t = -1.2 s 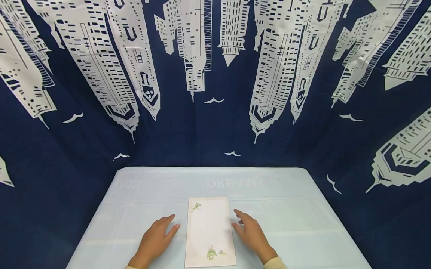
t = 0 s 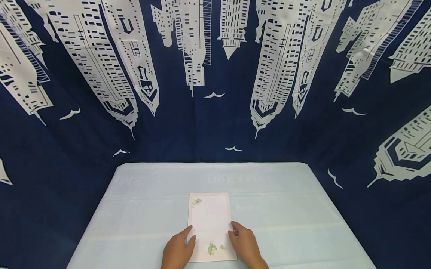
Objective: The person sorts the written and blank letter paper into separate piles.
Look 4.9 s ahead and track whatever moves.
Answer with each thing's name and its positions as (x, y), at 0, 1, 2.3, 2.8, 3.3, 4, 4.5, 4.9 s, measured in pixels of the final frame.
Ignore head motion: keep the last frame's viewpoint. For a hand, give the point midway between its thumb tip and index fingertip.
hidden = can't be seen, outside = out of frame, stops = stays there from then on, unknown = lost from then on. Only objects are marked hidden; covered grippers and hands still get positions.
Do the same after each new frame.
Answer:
blank floral letter paper: (211, 226) (203, 217) (156, 219) (154, 223) stops
left hand: (198, 233) (184, 228) (135, 231) (132, 235) (132, 235) (152, 227) (172, 225) (185, 223)
right hand: (235, 228) (229, 220) (184, 221) (180, 225) (181, 225) (198, 218) (215, 217) (230, 217)

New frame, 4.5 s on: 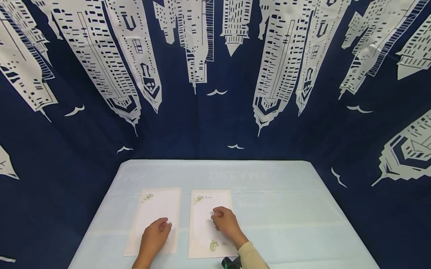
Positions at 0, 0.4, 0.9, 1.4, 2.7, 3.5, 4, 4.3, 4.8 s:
floral letter paper with writing: (212, 223) (212, 223) (212, 223) (212, 222) (244, 215) (263, 222) stops
left hand: (174, 222) (188, 220) (196, 222) (200, 225) (227, 217) (247, 224) (249, 230) (249, 224) (233, 216)
right hand: (217, 214) (232, 215) (239, 222) (237, 223) (270, 216) (290, 224) (292, 227) (292, 224) (279, 218)

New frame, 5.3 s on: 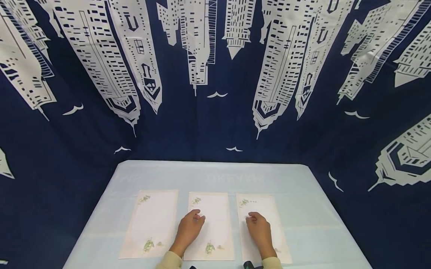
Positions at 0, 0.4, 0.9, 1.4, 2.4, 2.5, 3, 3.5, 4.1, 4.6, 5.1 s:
blank floral letter paper: (209, 224) (209, 224) (209, 224) (208, 224) (192, 220) (189, 219) (169, 217) (155, 220) stops
left hand: (207, 214) (196, 216) (197, 218) (193, 217) (174, 218) (170, 217) (152, 216) (137, 217) (133, 218) (136, 219) (158, 216)
right hand: (254, 217) (240, 218) (233, 220) (234, 218) (218, 213) (215, 212) (195, 211) (180, 214) (179, 217) (182, 218) (197, 214)

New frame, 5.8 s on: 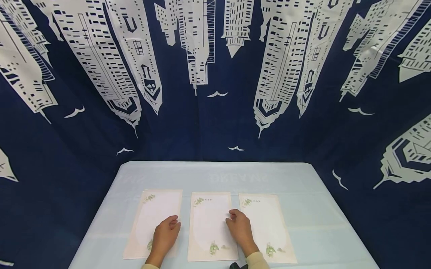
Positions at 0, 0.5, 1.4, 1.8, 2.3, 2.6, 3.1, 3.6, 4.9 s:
floral letter paper with writing: (213, 225) (213, 225) (212, 224) (214, 224) (228, 221) (239, 220) (255, 222) (262, 223) (263, 226)
left hand: (183, 220) (194, 224) (197, 226) (196, 225) (211, 223) (222, 220) (238, 221) (246, 224) (216, 212)
right hand: (232, 216) (235, 223) (236, 221) (239, 221) (255, 216) (266, 216) (282, 218) (288, 219) (261, 215)

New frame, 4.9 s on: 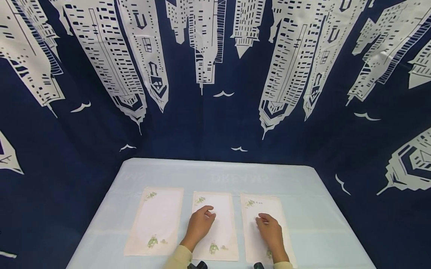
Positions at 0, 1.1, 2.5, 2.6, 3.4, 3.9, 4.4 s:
blank floral letter paper: (214, 224) (214, 224) (204, 218) (201, 217) (177, 215) (165, 217) (161, 219)
left hand: (219, 212) (200, 216) (186, 214) (184, 214) (159, 213) (146, 214) (143, 216)
right hand: (264, 217) (237, 219) (228, 212) (226, 211) (204, 209) (192, 209) (186, 213)

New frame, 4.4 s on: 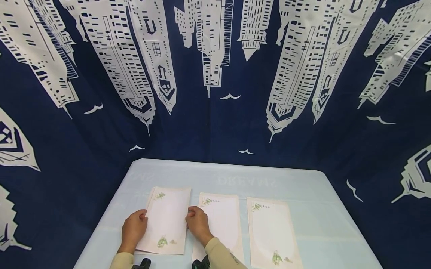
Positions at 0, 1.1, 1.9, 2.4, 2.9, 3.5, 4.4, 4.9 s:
floral letter paper with writing: (219, 227) (219, 227) (219, 227) (219, 227) (219, 227) (218, 226) (236, 223) (250, 222)
left hand: (150, 215) (156, 214) (186, 215) (198, 217) (205, 221) (205, 222) (219, 216) (234, 216)
right hand: (192, 214) (195, 214) (224, 214) (239, 219) (241, 224) (242, 223) (262, 220) (279, 221)

